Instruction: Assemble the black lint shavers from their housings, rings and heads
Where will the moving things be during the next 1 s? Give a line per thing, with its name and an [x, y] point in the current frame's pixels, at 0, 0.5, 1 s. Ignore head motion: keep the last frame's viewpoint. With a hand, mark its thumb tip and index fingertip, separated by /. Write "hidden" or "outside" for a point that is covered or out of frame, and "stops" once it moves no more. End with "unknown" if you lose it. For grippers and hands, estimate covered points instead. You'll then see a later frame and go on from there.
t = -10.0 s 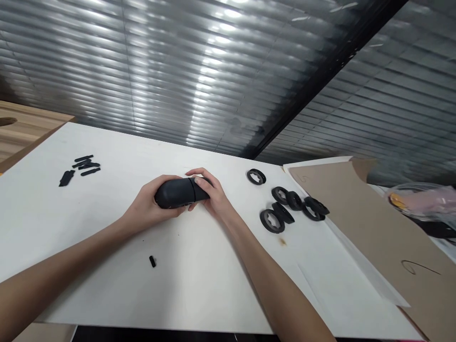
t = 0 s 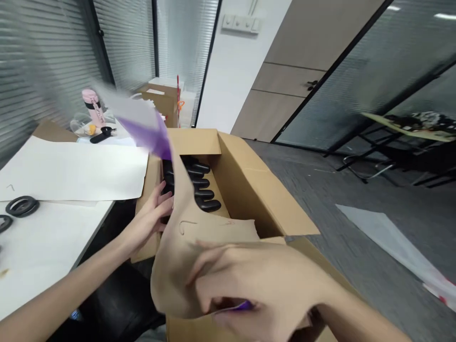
brown paper sheet with purple underside: hidden [177, 205] [192, 218]
left hand: [175, 199]/[172, 187] [166, 200]/[160, 184] [178, 188]/[169, 162]

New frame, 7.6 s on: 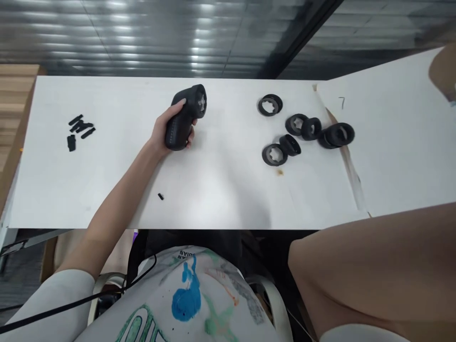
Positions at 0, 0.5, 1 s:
black lint shaver: [185, 116] [187, 118] [186, 125]
left hand: [183, 96]/[196, 113] [189, 100]/[200, 115] [181, 98]/[197, 126]

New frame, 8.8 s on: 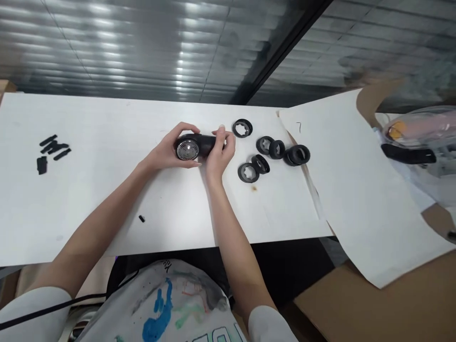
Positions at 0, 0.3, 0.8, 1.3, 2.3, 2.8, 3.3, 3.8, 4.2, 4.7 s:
black lint shaver with silver mesh head: [195, 146] [197, 139] [197, 146] [173, 125] [173, 128] [165, 118] [166, 117] [166, 118] [165, 120] [164, 121]
left hand: [199, 167]/[197, 132] [202, 168]/[206, 130] [201, 164]/[208, 131] [182, 137]/[170, 107] [182, 134]/[176, 112] [172, 120]/[165, 107] [174, 121]/[167, 108] [174, 121]/[168, 109] [173, 123]/[167, 110] [174, 127]/[165, 114]
right hand: [223, 126]/[214, 136] [219, 113]/[211, 128] [222, 116]/[215, 132] [250, 115]/[231, 134] [244, 106]/[226, 136] [221, 122]/[223, 130] [231, 117]/[225, 129] [227, 120]/[223, 124] stops

